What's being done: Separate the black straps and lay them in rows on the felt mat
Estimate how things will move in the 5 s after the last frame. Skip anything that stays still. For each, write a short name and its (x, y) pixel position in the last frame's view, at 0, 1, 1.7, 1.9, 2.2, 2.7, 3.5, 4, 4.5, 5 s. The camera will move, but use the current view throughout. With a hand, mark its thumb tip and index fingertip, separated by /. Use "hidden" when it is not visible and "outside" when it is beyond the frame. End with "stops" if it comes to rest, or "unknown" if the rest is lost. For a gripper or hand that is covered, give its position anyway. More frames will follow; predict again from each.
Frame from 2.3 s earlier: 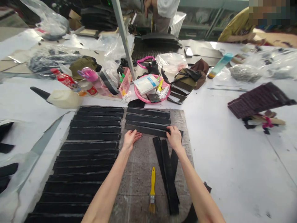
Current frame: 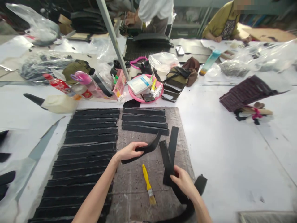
black strap: (145, 150) (149, 134) (148, 133) (147, 134) (144, 135) stops
black strap: (171, 172) (179, 165) (179, 165) (179, 165) (181, 173) (186, 170) (187, 177) stops
black strap: (172, 152) (172, 152) (172, 152) (172, 152) (172, 152) (172, 152) (175, 156) (168, 178) (168, 185) (177, 182)
left hand: (143, 152)/(150, 147) (132, 127)/(133, 124) (128, 127)/(129, 124) (128, 128)/(129, 124) (128, 128)/(128, 125) (154, 166)/(157, 164) (157, 171)/(159, 168) (168, 167)/(171, 169) (162, 167)/(173, 177) (166, 181)/(172, 188)
right hand: (172, 174)/(173, 175) (171, 134)/(169, 132) (168, 127)/(167, 127) (170, 130)/(169, 128) (179, 143)/(179, 141) (188, 159)/(190, 159) (172, 164)/(172, 162) (175, 174)/(174, 177) (172, 161)/(167, 161) (184, 159)/(179, 158)

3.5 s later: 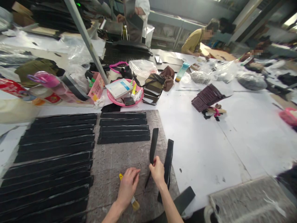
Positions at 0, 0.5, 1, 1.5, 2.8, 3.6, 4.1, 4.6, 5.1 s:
black strap: (167, 168) (167, 168) (167, 168) (167, 168) (167, 168) (167, 168) (167, 168) (167, 172) (172, 172)
black strap: (152, 155) (145, 175) (146, 183) (155, 179) (154, 173) stops
black strap: (179, 204) (179, 204) (179, 204) (179, 204) (161, 210) (138, 166) (126, 143) stops
left hand: (138, 174)/(141, 170) (148, 167)/(152, 169) (143, 169)/(153, 177) (147, 181)/(153, 188) (154, 211)/(152, 213) (114, 167)/(113, 164) (102, 143)/(102, 140) (112, 149)/(111, 142) (116, 149)/(115, 144)
right hand: (153, 164)/(153, 162) (155, 173)/(154, 176) (152, 160)/(148, 162) (162, 157)/(159, 157) (185, 199)/(182, 199) (160, 161)/(159, 157) (147, 139)/(148, 137) (167, 153)/(173, 151) (174, 154)/(173, 153)

